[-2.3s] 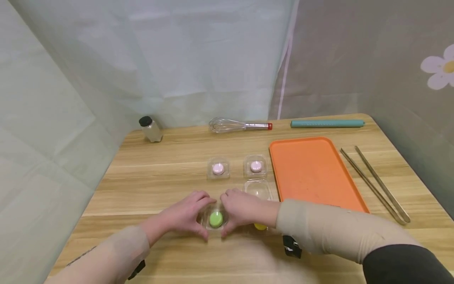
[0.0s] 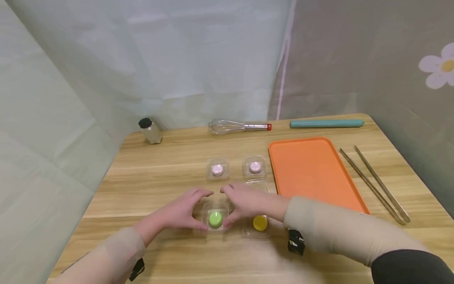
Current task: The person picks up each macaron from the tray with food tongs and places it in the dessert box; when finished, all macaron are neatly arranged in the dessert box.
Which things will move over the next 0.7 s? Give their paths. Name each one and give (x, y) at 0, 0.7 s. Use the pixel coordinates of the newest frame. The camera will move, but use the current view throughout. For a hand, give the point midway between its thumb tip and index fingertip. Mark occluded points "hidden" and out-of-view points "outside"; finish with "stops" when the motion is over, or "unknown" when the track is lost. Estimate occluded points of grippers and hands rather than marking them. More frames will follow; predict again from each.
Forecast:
left hand: (203, 210) (229, 187)
right hand: (214, 209) (251, 185)

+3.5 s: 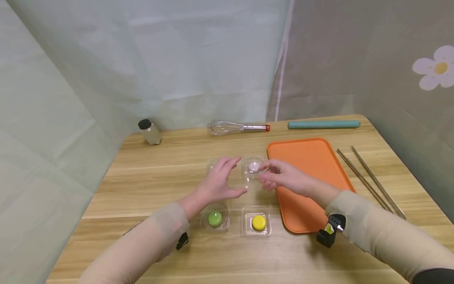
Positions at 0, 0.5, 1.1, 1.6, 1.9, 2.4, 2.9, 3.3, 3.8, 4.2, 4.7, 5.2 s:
clear plastic dome lid: (255, 174) (257, 174) (255, 177) (254, 180) (256, 178) (253, 181) (256, 193) (256, 205) (256, 217) (256, 220) (258, 218) (259, 215)
left hand: (235, 175) (238, 177) (241, 182) (240, 188) (241, 183) (240, 182) (242, 193) (242, 205) (241, 219) (242, 222) (243, 219) (243, 216)
right hand: (252, 174) (257, 177) (254, 178) (256, 181) (259, 177) (254, 182) (255, 194) (255, 206) (255, 218) (256, 223) (256, 220) (257, 217)

